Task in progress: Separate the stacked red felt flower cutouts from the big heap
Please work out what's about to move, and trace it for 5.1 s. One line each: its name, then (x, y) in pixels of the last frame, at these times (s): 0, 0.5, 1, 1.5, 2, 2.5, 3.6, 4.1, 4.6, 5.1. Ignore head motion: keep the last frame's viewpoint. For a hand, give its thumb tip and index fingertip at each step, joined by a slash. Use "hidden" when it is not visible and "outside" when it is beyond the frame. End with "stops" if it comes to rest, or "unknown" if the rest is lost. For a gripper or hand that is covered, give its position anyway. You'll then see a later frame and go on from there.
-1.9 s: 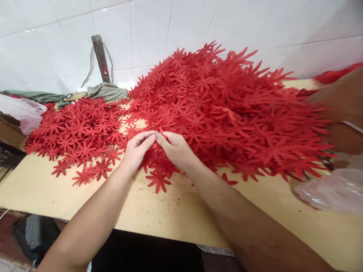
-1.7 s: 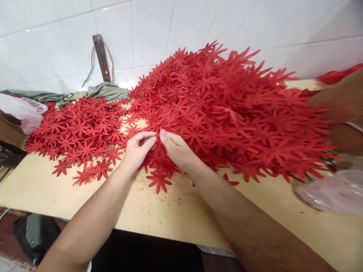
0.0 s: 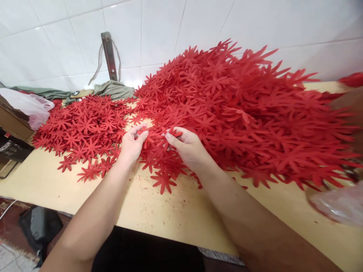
stack of red felt flower cutouts: (166, 136) (160, 141) (178, 127) (165, 137) (162, 140) (160, 132) (175, 130) (177, 131) (163, 138) (178, 131)
left hand: (150, 132)/(147, 126) (161, 136)/(156, 130) (148, 126)/(150, 128) (169, 141)/(167, 134) (144, 129)/(144, 133) (154, 132)/(150, 132) (159, 130)/(152, 141) (156, 133)/(152, 141) (154, 133)/(147, 142) (160, 138)/(158, 133)
right hand: (161, 134)/(166, 139) (159, 140)/(159, 142) (178, 123)/(184, 127) (162, 133)/(169, 144) (156, 139)/(160, 143) (163, 136)/(166, 123) (177, 122)/(180, 134) (175, 122)/(182, 138) (166, 134)/(165, 140) (178, 123)/(183, 130)

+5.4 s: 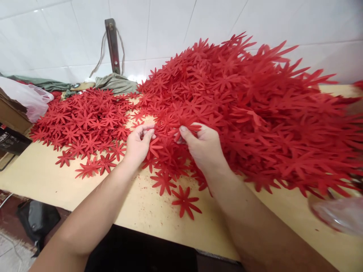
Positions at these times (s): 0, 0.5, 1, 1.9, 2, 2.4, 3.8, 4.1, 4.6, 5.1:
stack of red felt flower cutouts: (179, 130) (163, 136) (169, 136) (163, 136) (169, 135) (166, 135) (169, 136) (165, 136) (170, 134) (173, 134)
left hand: (153, 131)/(155, 127) (161, 133)/(160, 134) (144, 125)/(140, 125) (148, 124)/(146, 131) (141, 124)/(141, 129) (154, 126)/(150, 132) (170, 139)/(169, 135) (155, 129)/(156, 131) (155, 130)/(156, 136) (156, 133)/(154, 138)
right hand: (177, 124)/(181, 134) (159, 138)/(167, 147) (166, 132)/(170, 140) (158, 138)/(165, 142) (161, 135)/(166, 140) (165, 131)/(178, 148) (168, 131)/(177, 145) (160, 139)/(169, 145) (167, 134)/(171, 140) (169, 132)/(176, 136)

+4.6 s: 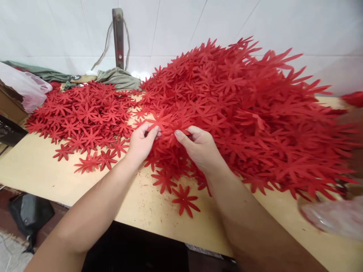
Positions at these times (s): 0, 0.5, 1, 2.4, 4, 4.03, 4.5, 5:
stack of red felt flower cutouts: (175, 131) (177, 132) (173, 129) (164, 133) hidden hidden hidden hidden
bunch of red felt flower cutouts: hidden hidden hidden (166, 158) (164, 161) (163, 162) (147, 139) (149, 128)
left hand: (159, 127)/(160, 133) (159, 130)/(157, 135) (155, 130)/(157, 121) (158, 125)/(156, 132) (156, 139)/(156, 122) (157, 139)/(159, 122) (165, 141)/(174, 130) (166, 138)/(170, 126)
right hand: (172, 131)/(175, 138) (174, 130)/(181, 135) (168, 134)/(174, 139) (164, 139)/(169, 147) (157, 181)/(169, 143) (156, 183)/(167, 145) unknown

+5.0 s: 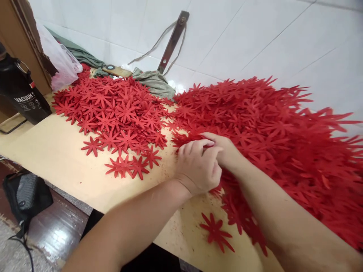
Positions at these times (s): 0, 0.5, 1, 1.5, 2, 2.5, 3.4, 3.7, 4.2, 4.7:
bunch of red felt flower cutouts: (194, 144) (219, 142) (212, 144) (321, 119) (311, 137) hidden hidden hidden hidden hidden
stack of red felt flower cutouts: hidden hidden (182, 134) (186, 137) (191, 139) (211, 144) (211, 150) (214, 149) (213, 147) (214, 149)
left hand: (216, 162)/(221, 149) (205, 148)/(195, 135) (189, 131)/(186, 133) (188, 135)/(191, 135) (194, 139)/(193, 141) (208, 147)/(203, 146) (211, 147)/(210, 143) (210, 147)/(213, 144) (208, 145)/(211, 143) (208, 147)/(208, 146)
right hand: (193, 149)/(194, 147) (219, 134)/(220, 132) (202, 147)/(202, 146) (306, 119)/(314, 117) (278, 128)/(332, 109) (209, 145)/(207, 141) (204, 151)/(210, 148) (209, 151)/(212, 151) (208, 148)/(215, 141) (212, 152)/(213, 153)

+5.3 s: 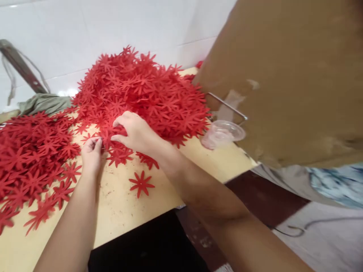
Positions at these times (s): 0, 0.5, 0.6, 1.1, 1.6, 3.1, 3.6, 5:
stack of red felt flower cutouts: (108, 138) (108, 141) (109, 141) (115, 142) (112, 141) (116, 139) (112, 137) (112, 136)
left hand: (104, 138)/(102, 139) (107, 138)/(105, 140) (108, 139)/(105, 141) (114, 143)/(111, 142) (107, 139)/(107, 139) (114, 141)/(115, 136) (111, 138)/(115, 148) (110, 140)/(112, 151)
right hand: (114, 136)/(115, 128) (213, 109)/(224, 124) (203, 112)/(212, 127) (160, 128)/(164, 128) (112, 139)/(116, 143) (115, 126)/(117, 144) (115, 143)/(115, 132) (115, 137)/(119, 129)

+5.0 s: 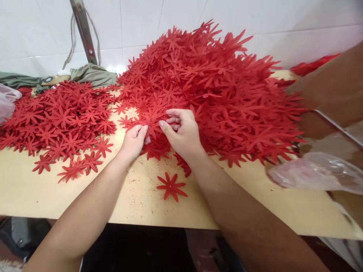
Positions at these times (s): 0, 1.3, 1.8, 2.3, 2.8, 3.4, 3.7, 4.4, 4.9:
stack of red felt flower cutouts: (153, 121) (153, 126) (152, 128) (155, 121) (149, 130) (147, 125) (153, 125) (151, 127) (160, 123)
left hand: (149, 125)/(147, 137) (152, 123)/(152, 134) (132, 117)/(130, 127) (140, 122)/(137, 131) (132, 129)/(135, 113) (138, 121)/(138, 123) (135, 127)/(127, 110) (146, 121)/(150, 124) (150, 133)/(153, 129)
right hand: (158, 123)/(164, 116) (152, 122)/(161, 137) (148, 128)/(159, 138) (159, 117)/(166, 134) (146, 135)/(152, 134) (146, 134)/(152, 139) (150, 126)/(159, 138) (146, 128)/(155, 138) (159, 118)/(166, 128)

